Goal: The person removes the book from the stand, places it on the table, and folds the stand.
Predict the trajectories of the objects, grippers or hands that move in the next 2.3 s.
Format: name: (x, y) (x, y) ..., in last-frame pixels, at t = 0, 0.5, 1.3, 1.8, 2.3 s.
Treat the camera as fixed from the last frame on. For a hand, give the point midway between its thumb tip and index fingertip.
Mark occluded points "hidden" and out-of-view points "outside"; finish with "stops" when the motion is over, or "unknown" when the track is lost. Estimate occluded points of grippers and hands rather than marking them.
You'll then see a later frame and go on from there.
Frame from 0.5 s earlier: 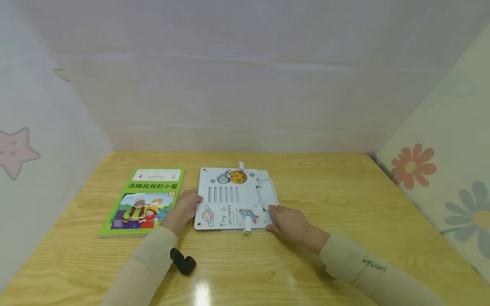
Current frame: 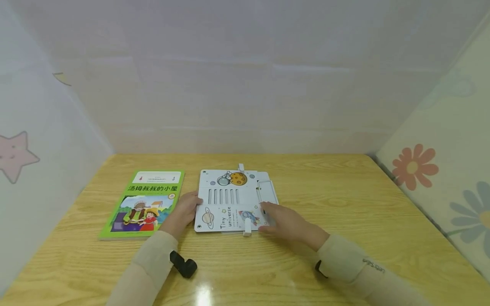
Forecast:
right hand: (265, 219) (249, 225) (249, 224) (252, 203) (254, 170)

